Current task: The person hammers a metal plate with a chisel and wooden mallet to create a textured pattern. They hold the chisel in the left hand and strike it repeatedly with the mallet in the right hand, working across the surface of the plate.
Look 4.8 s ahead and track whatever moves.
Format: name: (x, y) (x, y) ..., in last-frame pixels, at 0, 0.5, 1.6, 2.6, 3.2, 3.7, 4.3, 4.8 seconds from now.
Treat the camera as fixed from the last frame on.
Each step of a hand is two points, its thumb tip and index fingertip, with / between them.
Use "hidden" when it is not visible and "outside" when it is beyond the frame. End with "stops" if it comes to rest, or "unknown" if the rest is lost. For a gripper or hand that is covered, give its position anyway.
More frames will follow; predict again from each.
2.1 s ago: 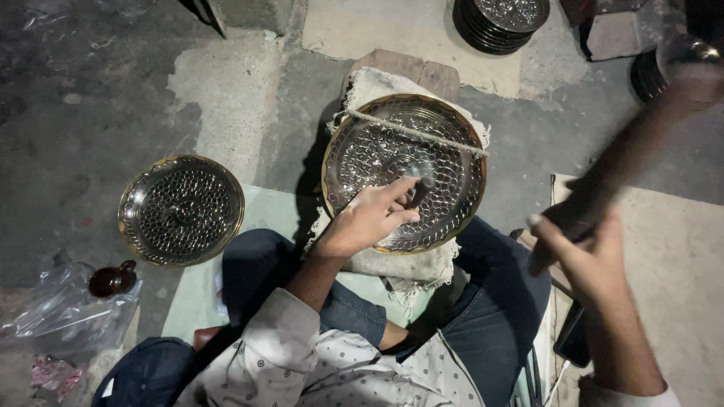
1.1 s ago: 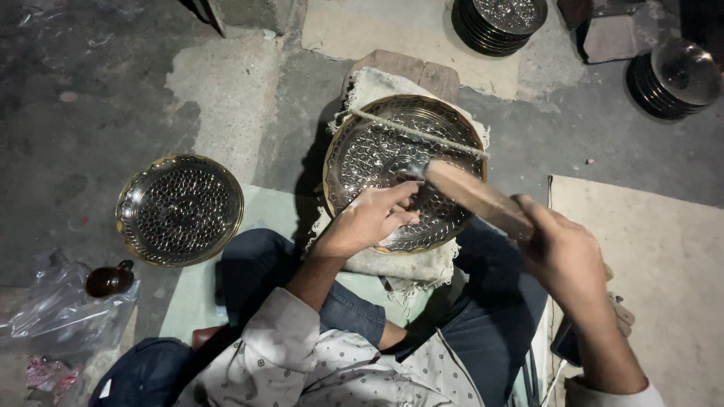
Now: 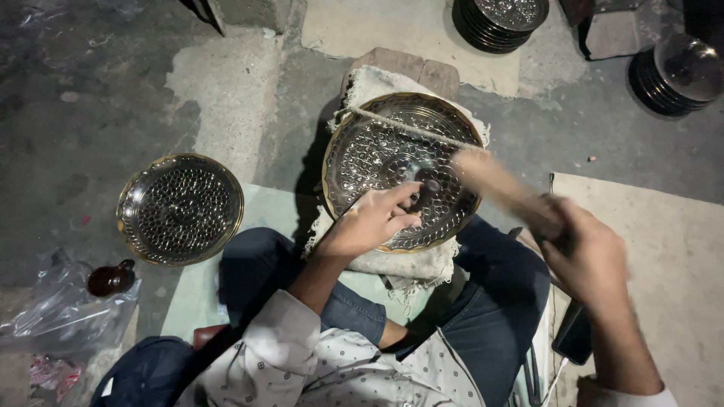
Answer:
wooden mallet stick: (526, 207) (521, 198) (531, 213) (490, 231) (628, 179) (597, 233) (580, 240) (693, 233)
small metal chisel: (424, 193) (424, 190) (426, 191) (379, 173) (437, 207) (456, 226) (456, 239) (428, 259)
gold-rimmed hammered metal plate: (403, 172) (403, 172) (403, 172) (414, 186) (426, 203) stops
left hand: (420, 220)/(424, 187) (421, 214)/(427, 181) (420, 218)/(426, 187) (395, 196)/(386, 172) (441, 238)/(437, 193) (460, 256)/(459, 205) (455, 274)/(454, 224) (427, 298)/(427, 236)
right hand: (535, 232)/(545, 194) (525, 234)/(532, 180) (542, 238)/(544, 198) (469, 278)/(494, 245) (586, 238)/(616, 183) (616, 252)/(603, 201) (626, 306)/(620, 230) (642, 327)/(707, 232)

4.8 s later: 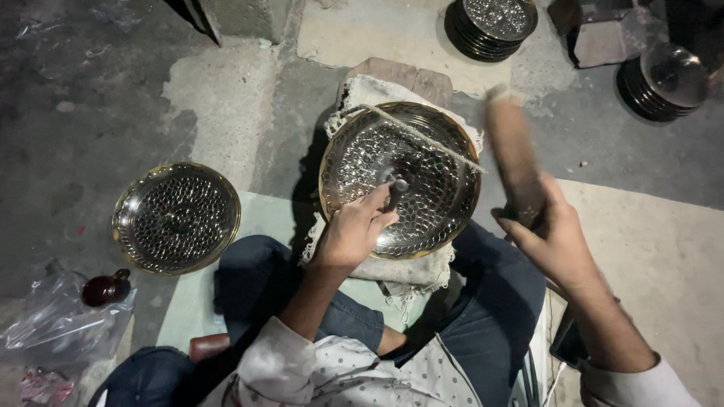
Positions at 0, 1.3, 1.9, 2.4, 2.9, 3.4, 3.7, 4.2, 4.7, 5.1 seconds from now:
wooden mallet stick: (518, 170) (485, 186) (528, 216) (584, 235) (635, 208) (500, 171) (482, 175) (506, 203) (535, 217) (553, 189)
small metal chisel: (395, 194) (370, 208) (379, 226) (387, 223) (425, 220) (395, 179) (385, 177) (388, 189) (388, 186) (405, 183)
left hand: (395, 216)/(395, 182) (382, 229)/(366, 201) (390, 251)/(376, 219) (404, 244)/(387, 203) (435, 255)/(430, 195) (401, 203)/(396, 170) (393, 199)/(388, 172) (395, 212)/(388, 186) (397, 214)/(396, 173) (401, 210)/(408, 166)
right hand: (499, 219)/(525, 169) (508, 224)/(501, 154) (547, 263)/(550, 182) (617, 251)/(587, 202) (621, 272)/(660, 186) (513, 204)/(523, 145) (493, 211)/(500, 154) (531, 231)/(519, 179) (552, 233)/(544, 184) (544, 240)/(576, 172)

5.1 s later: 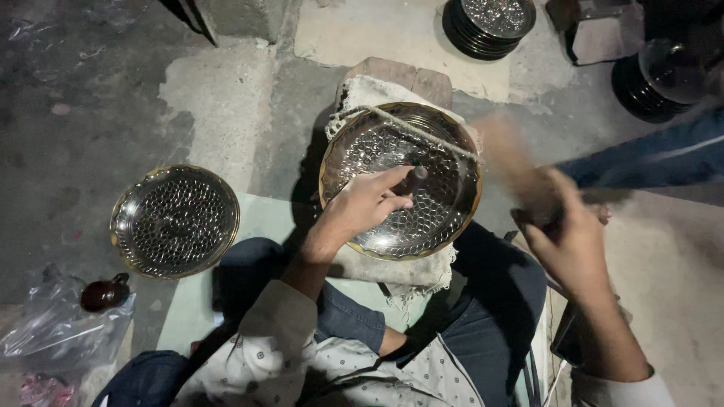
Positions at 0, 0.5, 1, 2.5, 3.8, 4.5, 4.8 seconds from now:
wooden mallet stick: (526, 183) (530, 180) (522, 203) (544, 318) (449, 202) (438, 198) (468, 192)
small metal chisel: (412, 180) (417, 178) (415, 181) (453, 224) (373, 160) (374, 157) (384, 160)
left hand: (409, 201)/(414, 166) (414, 202)/(414, 174) (414, 204)/(422, 167) (420, 247)/(453, 210) (359, 172)/(377, 153) (365, 172)/(376, 150) (373, 174)/(385, 156)
right hand: (520, 222)/(542, 170) (522, 221)/(542, 165) (536, 239)/(546, 182) (517, 382)/(572, 334) (424, 233)/(457, 199) (428, 230)/(456, 200) (435, 213)/(465, 185)

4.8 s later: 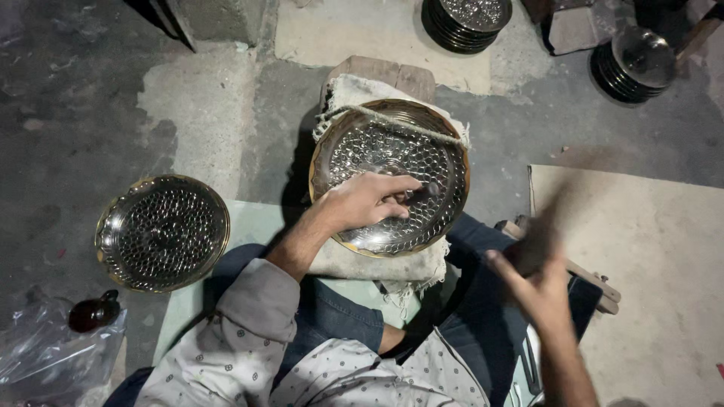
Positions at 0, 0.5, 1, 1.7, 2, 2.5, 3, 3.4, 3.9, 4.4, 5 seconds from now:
wooden mallet stick: (543, 232) (482, 224) (499, 221) (491, 227) (540, 215) (489, 229) (494, 207) (482, 211) (483, 216) (465, 220) (484, 237)
small metal chisel: (421, 193) (417, 193) (412, 192) (413, 191) (417, 184) (409, 191) (399, 185) (396, 185) (394, 187) (394, 188) (388, 178)
left hand: (406, 215)/(420, 187) (401, 214)/(415, 186) (395, 212)/(410, 185) (396, 208)/(409, 184) (400, 203)/(413, 178) (397, 210)/(409, 181) (390, 206)/(400, 180) (384, 205)/(395, 178) (380, 205)/(393, 179) (381, 207)/(393, 181) (383, 202)/(396, 176)
right hand: (494, 261)/(537, 221) (488, 267)/(506, 217) (475, 268)/(509, 218) (487, 269)/(512, 222) (496, 258)/(532, 223) (495, 274)/(513, 230) (482, 245)/(503, 199) (479, 260)/(494, 210) (474, 254)/(497, 205) (482, 268)/(495, 221) (473, 288)/(504, 248)

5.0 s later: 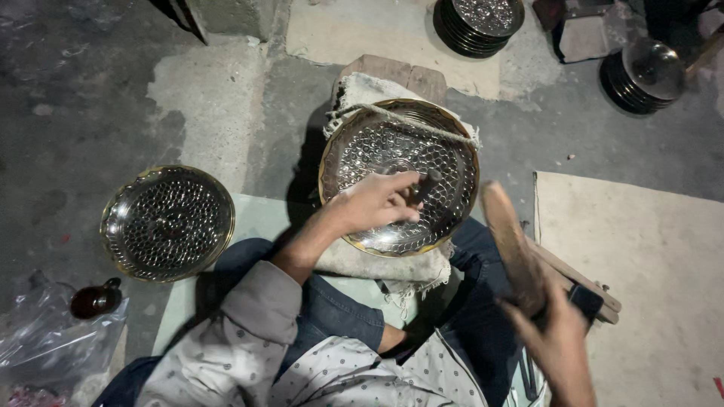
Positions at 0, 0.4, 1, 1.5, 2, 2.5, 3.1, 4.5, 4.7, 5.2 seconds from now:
wooden mallet stick: (516, 254) (507, 301) (479, 286) (534, 305) (510, 309) (539, 318) (529, 254) (510, 280) (540, 280) (538, 248)
small metal chisel: (420, 190) (431, 235) (424, 228) (435, 234) (439, 240) (447, 238) (452, 222) (446, 226) (444, 226) (440, 210)
left hand: (414, 216)/(428, 188) (403, 247)/(434, 227) (395, 240)/(427, 218) (402, 243)/(438, 224) (409, 254)/(446, 231) (428, 268)/(456, 230) (433, 241)/(451, 212) (424, 241)/(447, 218) (418, 239)/(443, 217) (429, 231)/(440, 199)
right hand: (503, 308)/(537, 266) (470, 341)/(510, 313) (465, 343)/(501, 290) (484, 336)/(531, 305) (493, 366)/(535, 312) (522, 382)/(567, 323) (502, 301)/(546, 249) (491, 317)/(528, 269) (499, 311)/(544, 273) (518, 294)/(556, 245)

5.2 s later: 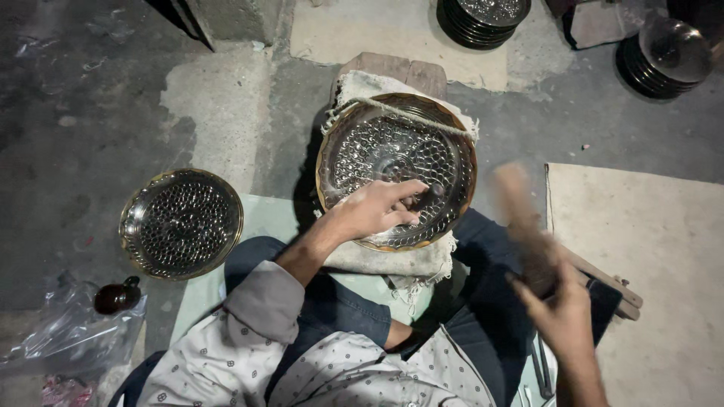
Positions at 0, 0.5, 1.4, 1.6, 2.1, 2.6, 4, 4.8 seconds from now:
wooden mallet stick: (528, 235) (512, 213) (489, 223) (493, 227) (495, 255) (488, 216) (483, 167) (461, 154)
small metal chisel: (425, 198) (430, 197) (427, 200) (426, 201) (427, 206) (375, 188) (375, 191) (377, 183)
left hand: (415, 219)/(425, 188) (418, 218)/(429, 187) (414, 215)/(428, 188) (412, 217)/(425, 190) (412, 221)/(429, 195) (390, 202)/(373, 177) (389, 199)/(375, 194) (388, 198)/(376, 191)
right hand: (509, 283)/(547, 231) (507, 263)/(531, 208) (505, 269)/(515, 219) (512, 278)/(523, 225) (491, 303)/(517, 257) (498, 238)/(497, 201) (499, 168)/(463, 142) (478, 179)/(473, 131)

